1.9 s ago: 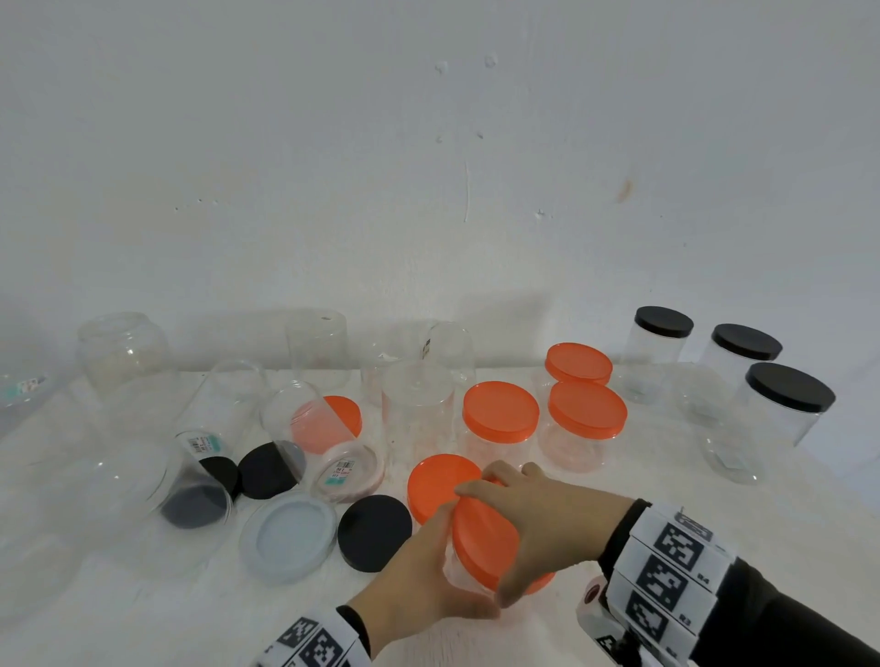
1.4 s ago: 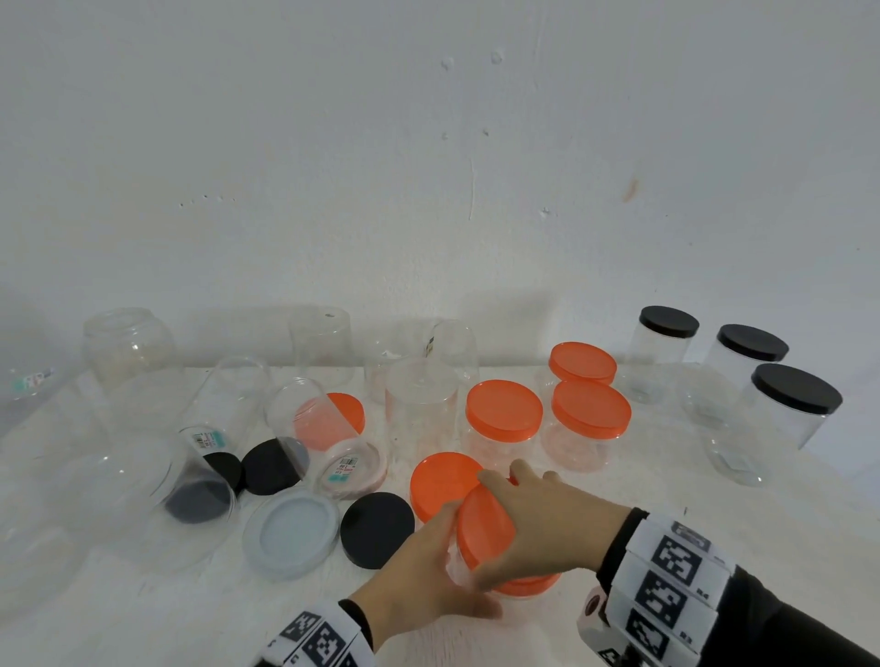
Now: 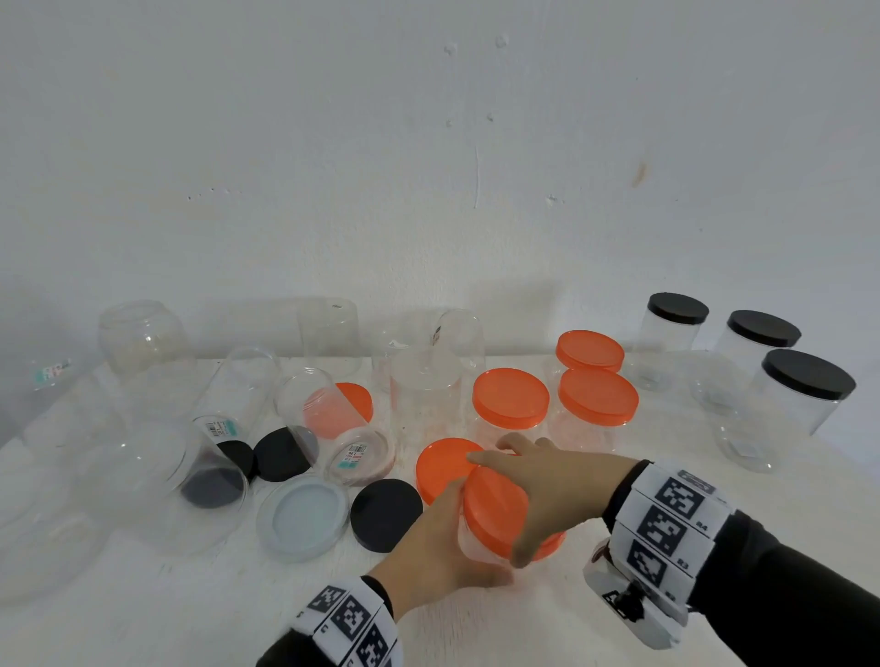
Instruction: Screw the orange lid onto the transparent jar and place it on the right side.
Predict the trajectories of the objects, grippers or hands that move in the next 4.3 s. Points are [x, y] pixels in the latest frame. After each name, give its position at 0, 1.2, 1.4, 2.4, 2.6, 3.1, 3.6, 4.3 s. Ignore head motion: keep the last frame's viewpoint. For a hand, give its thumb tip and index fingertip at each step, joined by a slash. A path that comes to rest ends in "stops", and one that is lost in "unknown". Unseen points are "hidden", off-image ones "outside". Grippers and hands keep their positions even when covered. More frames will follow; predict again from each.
right hand: [509, 571]/[466, 454] [473, 548]/[479, 463] [501, 568]/[468, 458] [478, 545]/[472, 456] [503, 561]/[450, 477] [507, 563]/[455, 466] [490, 558]/[465, 455] [508, 566]/[456, 465]

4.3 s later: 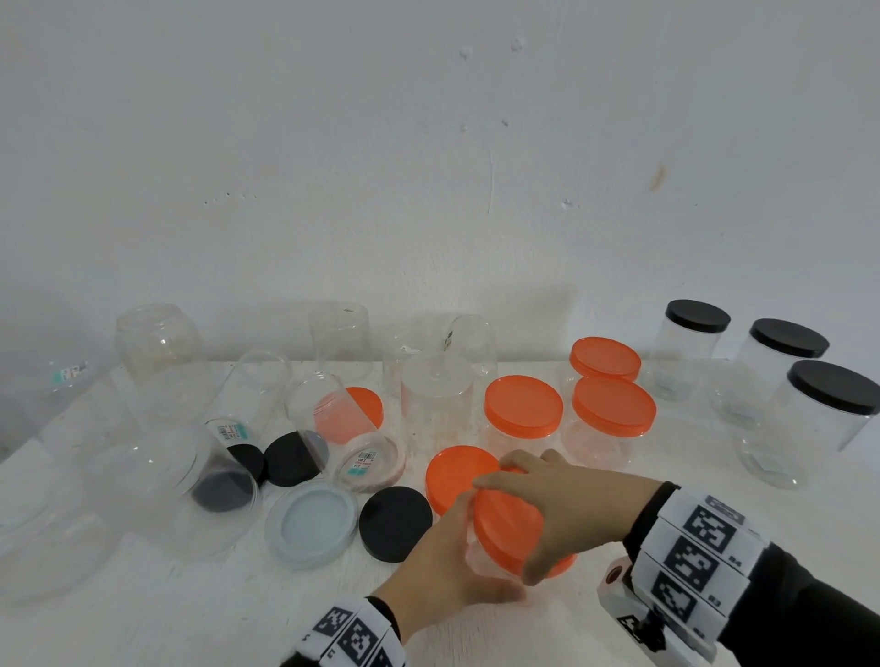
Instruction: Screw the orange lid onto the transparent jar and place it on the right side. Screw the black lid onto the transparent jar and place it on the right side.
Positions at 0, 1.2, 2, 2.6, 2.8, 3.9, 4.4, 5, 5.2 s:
orange lid: [521, 528] [524, 531] [521, 515] [522, 515] [524, 517] [542, 508] [552, 314] [537, 364] [534, 363]
short transparent jar: [507, 558] [510, 560] [509, 555] [511, 554] [508, 557] [529, 546] [545, 344] [530, 385] [528, 384]
left hand: [539, 594]/[499, 481] [542, 599]/[495, 480] [539, 596]/[493, 479] [544, 593]/[500, 481] [520, 585]/[502, 497] [412, 559]/[413, 480] [412, 541]/[416, 475] [401, 550]/[412, 480] [402, 552]/[412, 482]
right hand: [520, 582]/[466, 475] [501, 572]/[473, 472] [483, 545]/[483, 467] [486, 545]/[488, 466] [484, 544]/[488, 465] [544, 568]/[501, 442] [522, 335]/[552, 279] [510, 372]/[527, 337] [496, 369]/[507, 336]

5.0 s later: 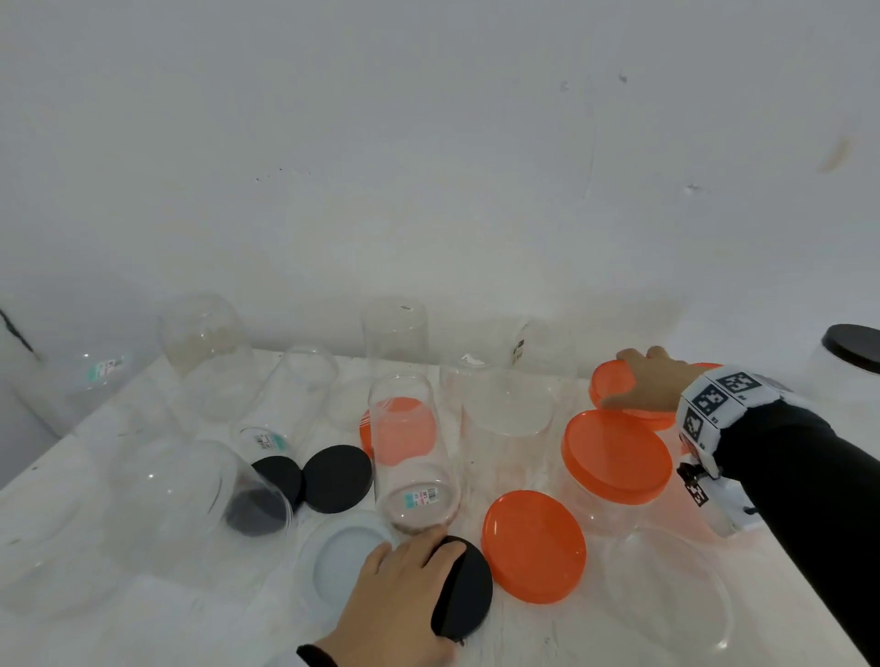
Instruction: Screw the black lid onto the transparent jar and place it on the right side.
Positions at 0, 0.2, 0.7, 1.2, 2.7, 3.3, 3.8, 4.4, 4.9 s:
black lid: [455, 587] [455, 587] [435, 612] [351, 603] [448, 488] [510, 560] [516, 586] [502, 568] [495, 579]
tall transparent jar with label: [411, 452] [411, 452] [408, 456] [407, 458] [508, 618] [499, 636] [497, 647] [491, 659] [487, 648]
left hand: [450, 619]/[467, 527] [451, 622]/[468, 530] [445, 661]/[450, 546] [385, 649]/[367, 535] [480, 502]/[450, 444] [547, 604]/[500, 474] [546, 627]/[514, 511] outside/[476, 512] outside/[489, 521]
right hand: [597, 402]/[620, 357] [581, 398]/[595, 355] [381, 428]/[409, 397] [355, 464]/[423, 396] outside/[512, 542] outside/[494, 514] [467, 664]/[497, 519] [532, 666]/[541, 470] [473, 640]/[437, 488]

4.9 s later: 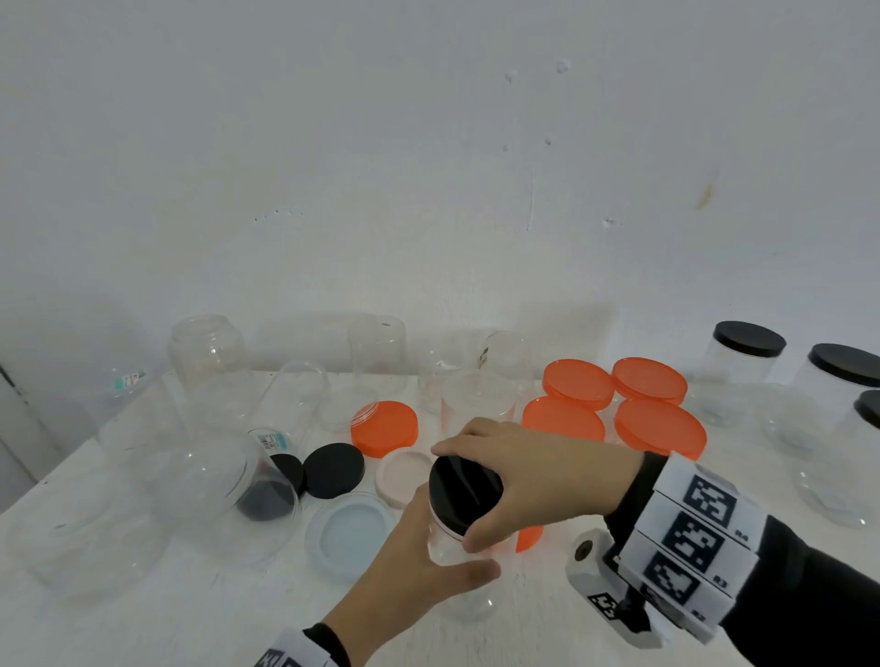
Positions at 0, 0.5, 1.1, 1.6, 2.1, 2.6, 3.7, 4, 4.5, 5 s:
right hand: [457, 538]/[424, 444] [460, 541]/[429, 462] [474, 540]/[417, 467] [461, 537]/[418, 459] [465, 549]/[419, 458] [454, 548]/[430, 459] [459, 547]/[424, 456] [434, 542]/[450, 467] [442, 545]/[436, 464] [448, 544]/[425, 449]

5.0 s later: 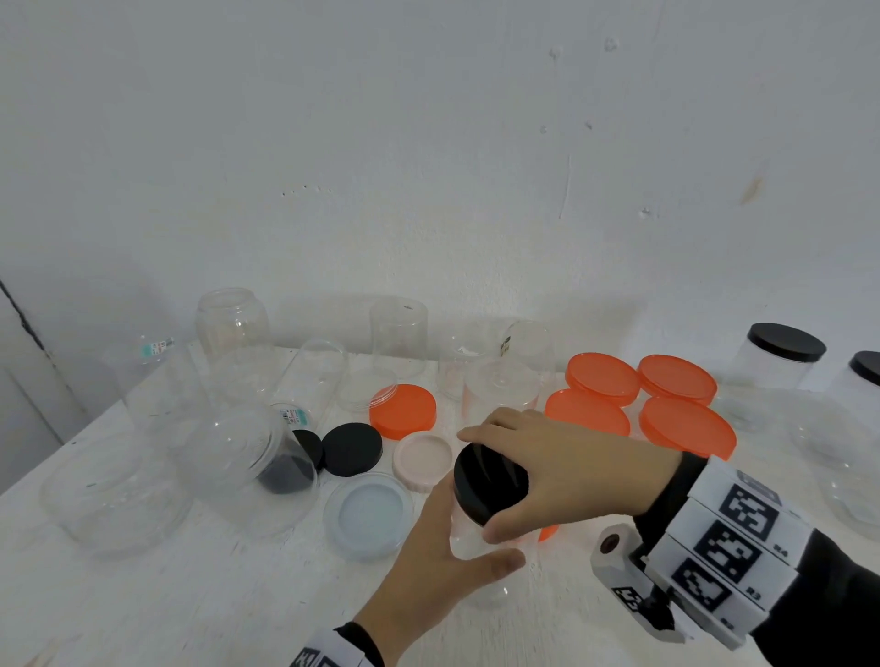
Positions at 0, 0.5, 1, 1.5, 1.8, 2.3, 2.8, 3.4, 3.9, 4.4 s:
right hand: [473, 530]/[451, 433] [478, 535]/[450, 444] [471, 533]/[449, 444] [451, 516]/[468, 443] [457, 523]/[451, 436] [476, 529]/[446, 436] [475, 532]/[434, 452] [457, 529]/[445, 437] [446, 514]/[452, 432] [451, 528]/[449, 427]

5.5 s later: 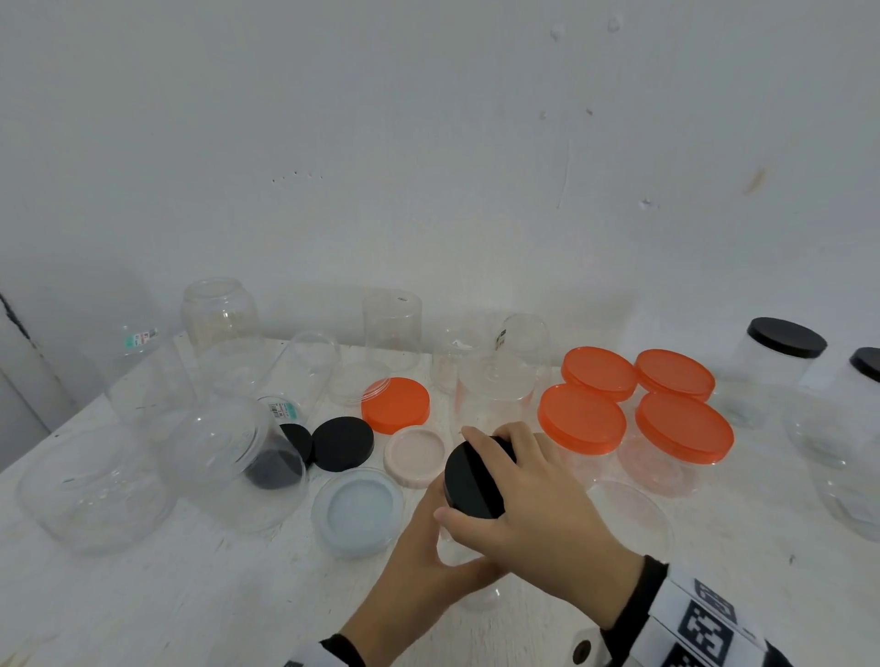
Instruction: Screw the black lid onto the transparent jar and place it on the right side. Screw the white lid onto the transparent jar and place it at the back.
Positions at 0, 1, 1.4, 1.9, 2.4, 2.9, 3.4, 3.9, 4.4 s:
black lid: [483, 479] [487, 482] [568, 509] [841, 408] [806, 399] [799, 386] stops
tall transparent jar with label: [476, 549] [480, 551] [528, 577] [809, 465] [774, 451] [768, 440] stops
white lid: [357, 512] [363, 509] [370, 509] [380, 505] [381, 503] [378, 503] [370, 506] stops
wide transparent jar: [495, 393] [495, 393] [495, 393] [495, 393] [495, 393] [495, 393] [495, 393] [497, 401] [512, 398]
left hand: [521, 557]/[472, 462] [377, 531]/[359, 479] [382, 528]/[361, 479] [401, 537]/[370, 472] [402, 540]/[371, 472] [404, 537]/[373, 469] [405, 539]/[369, 472] [399, 532]/[363, 469] [398, 515]/[363, 453]
right hand: [434, 508]/[454, 418] [444, 523]/[459, 419] [546, 565]/[532, 432] [800, 444]/[839, 369] [771, 420]/[803, 379] [685, 412]/[701, 373] [479, 403]/[507, 362] [475, 405]/[510, 343] [509, 431]/[543, 339]

